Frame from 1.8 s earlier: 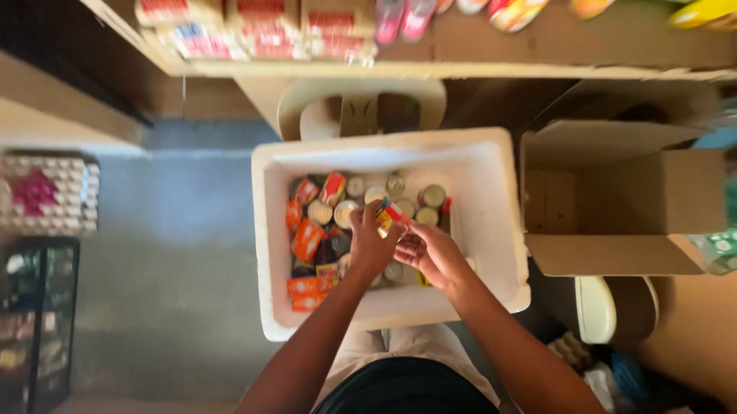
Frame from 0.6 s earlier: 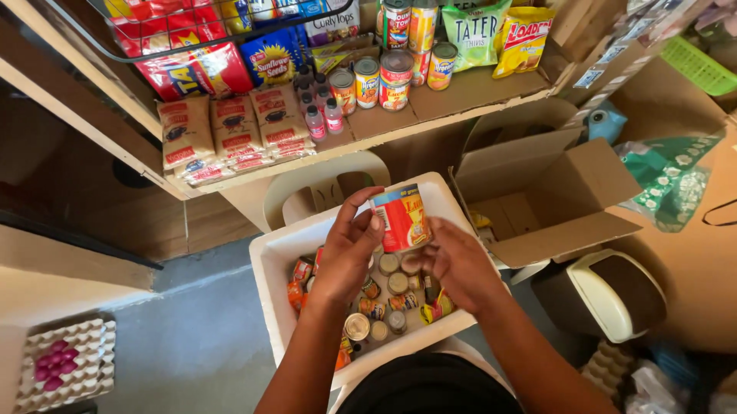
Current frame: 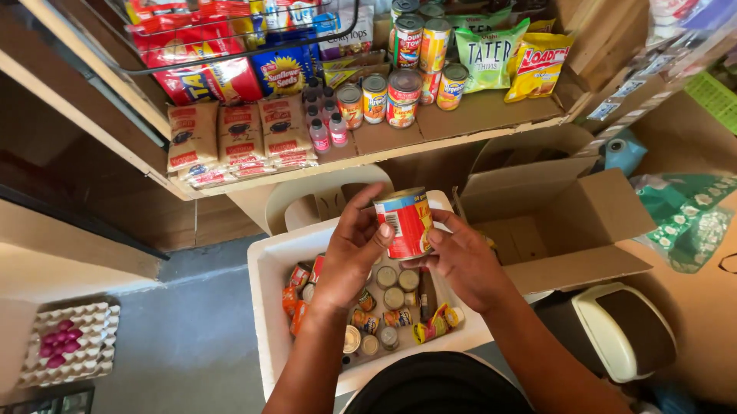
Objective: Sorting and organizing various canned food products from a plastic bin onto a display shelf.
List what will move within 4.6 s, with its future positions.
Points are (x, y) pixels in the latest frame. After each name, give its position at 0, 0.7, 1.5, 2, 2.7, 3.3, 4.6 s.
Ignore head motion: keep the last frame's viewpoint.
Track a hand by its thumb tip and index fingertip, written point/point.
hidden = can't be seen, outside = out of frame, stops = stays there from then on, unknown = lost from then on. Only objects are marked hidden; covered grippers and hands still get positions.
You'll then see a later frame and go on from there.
wide Lucky 7 can with blue band: (405, 224) (419, 210) (426, 212) (430, 215) (412, 221) (422, 221) (356, 127)
left hand: (391, 226)/(383, 190) (399, 220)/(392, 180) (401, 222)/(394, 185) (412, 230)/(402, 186) (412, 230)/(397, 192) (405, 225)/(402, 201) (366, 155)/(350, 136)
right hand: (437, 230)/(420, 214) (447, 212)/(432, 202) (461, 210)/(432, 202) (460, 209)/(422, 214) (447, 222)/(426, 211) (436, 225)/(418, 216) (375, 150)/(373, 130)

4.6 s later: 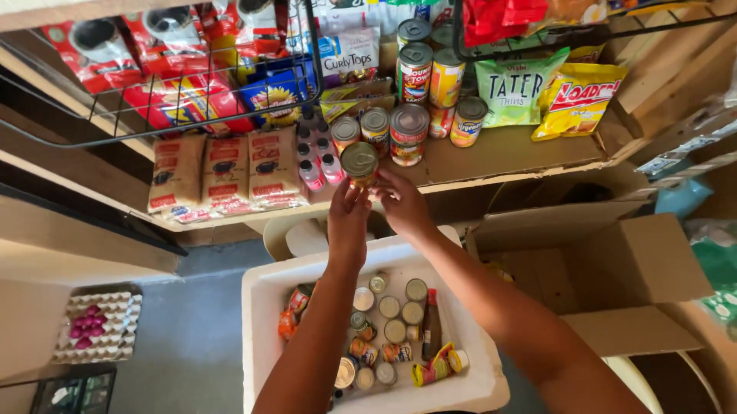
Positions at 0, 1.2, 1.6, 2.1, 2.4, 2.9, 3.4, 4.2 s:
wide Lucky 7 can with blue band: (360, 164) hidden hidden hidden hidden (354, 178) stops
slim red Lucky 7 can: (319, 295) (319, 295) (319, 295) (319, 295) (316, 294) (310, 335) (355, 365) (409, 377)
left hand: (367, 202)/(351, 176) (339, 347)/(340, 337) (329, 364)/(330, 354) (323, 325)/(313, 310) (318, 322)/(305, 311) (295, 333)/(317, 320) (354, 389)/(349, 314) (394, 402)/(396, 342)
right hand: (380, 193)/(379, 170) (365, 339)/(361, 335) (360, 387)/(353, 369) (318, 310)/(327, 280) (310, 312)/(326, 282) (310, 367)/(328, 300) outside/(380, 311) outside/(434, 332)

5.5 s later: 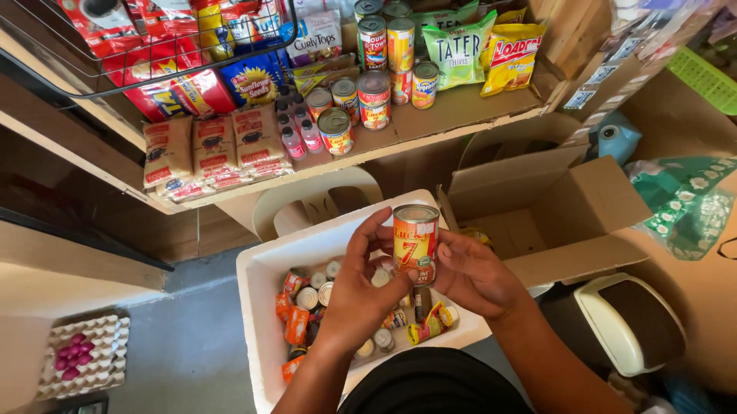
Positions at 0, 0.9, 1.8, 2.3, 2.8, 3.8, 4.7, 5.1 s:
slim red Lucky 7 can: (416, 244) (417, 247) (421, 239) (424, 243) (418, 230) (412, 108) (401, 88) (393, 105)
left hand: (418, 275)/(389, 213) (424, 283)/(391, 212) (412, 270)/(402, 223) (436, 283)/(406, 216) (433, 267)/(398, 195) (407, 141)/(396, 106) (413, 134)/(394, 99) (394, 153)/(388, 134)
right hand: (442, 248)/(406, 230) (443, 224)/(401, 226) (443, 242)/(422, 215) (451, 230)/(425, 222) (442, 217)/(414, 222) (408, 121)/(413, 98) (412, 115)/(408, 98) (410, 138)/(407, 120)

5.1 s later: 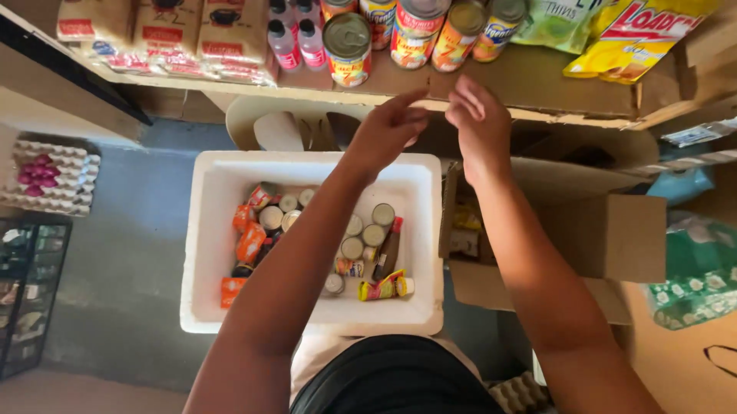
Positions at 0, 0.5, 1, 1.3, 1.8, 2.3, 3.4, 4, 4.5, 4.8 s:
green Fresca tuna can: hidden hidden hidden (324, 232) (313, 239) (323, 262) (344, 316) (350, 300) (344, 301) (343, 303)
left hand: (422, 126)/(425, 92) (323, 241)/(325, 230) (301, 242)/(304, 236) (313, 247)/(313, 232) (317, 256)/(317, 229) (324, 324)/(308, 220) (347, 361)/(322, 284) (335, 343)/(316, 261) (336, 353)/(307, 285) (330, 355)/(317, 284)
right hand: (452, 107)/(460, 79) (377, 249)/(371, 242) (321, 244)/(320, 222) (321, 241)/(323, 227) (327, 234)/(331, 227) (355, 239)/(350, 219) (378, 312)/(354, 265) (384, 298)/(348, 270) (374, 291)/(367, 252) (373, 296)/(364, 254)

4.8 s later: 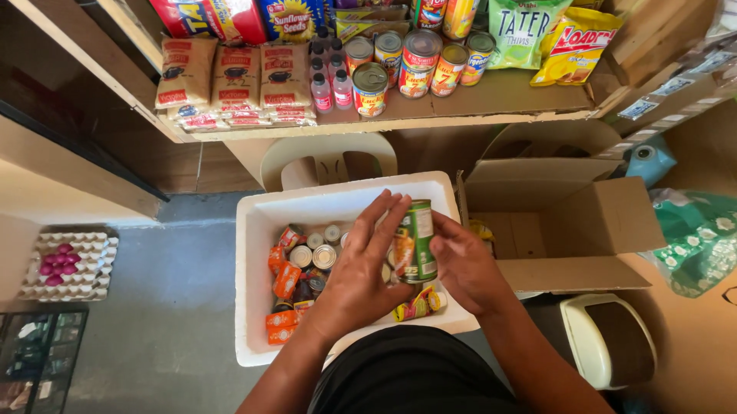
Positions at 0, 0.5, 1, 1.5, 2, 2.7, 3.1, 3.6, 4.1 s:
left hand: (412, 286)/(406, 200) (420, 289)/(405, 200) (418, 282)/(393, 195) (419, 282)/(397, 196) (417, 283)/(397, 196) (420, 286)/(389, 199) (403, 276)/(417, 209) (425, 289)/(406, 198) (411, 282)/(415, 212)
right hand: (434, 239)/(417, 213) (449, 235)/(409, 227) (430, 239)/(406, 225) (436, 238)/(403, 224) (439, 232)/(402, 224) (426, 266)/(398, 225) (409, 257)/(407, 216) (449, 247)/(417, 226) (420, 258)/(414, 242)

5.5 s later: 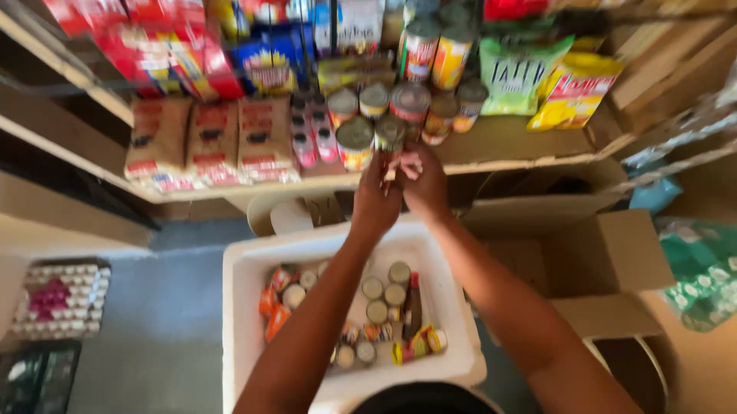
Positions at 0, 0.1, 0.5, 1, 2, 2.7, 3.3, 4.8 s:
Young's Town sardines can: (365, 352) (365, 352) (365, 352) (362, 335) (356, 304) (394, 337) (405, 393) (399, 395)
left hand: (392, 185)/(381, 150) (390, 185)/(382, 153) (391, 212)/(388, 193) (374, 341)/(377, 330) (354, 311)/(352, 290) (376, 306)/(380, 284) (390, 348)/(396, 308) (399, 366)/(397, 323)
right hand: (395, 171)/(401, 149) (397, 173)/(404, 151) (398, 211)/(398, 188) (396, 345)/(389, 329) (369, 318)/(368, 290) (407, 338)/(404, 301) (448, 350)/(401, 359) (433, 341)/(384, 343)

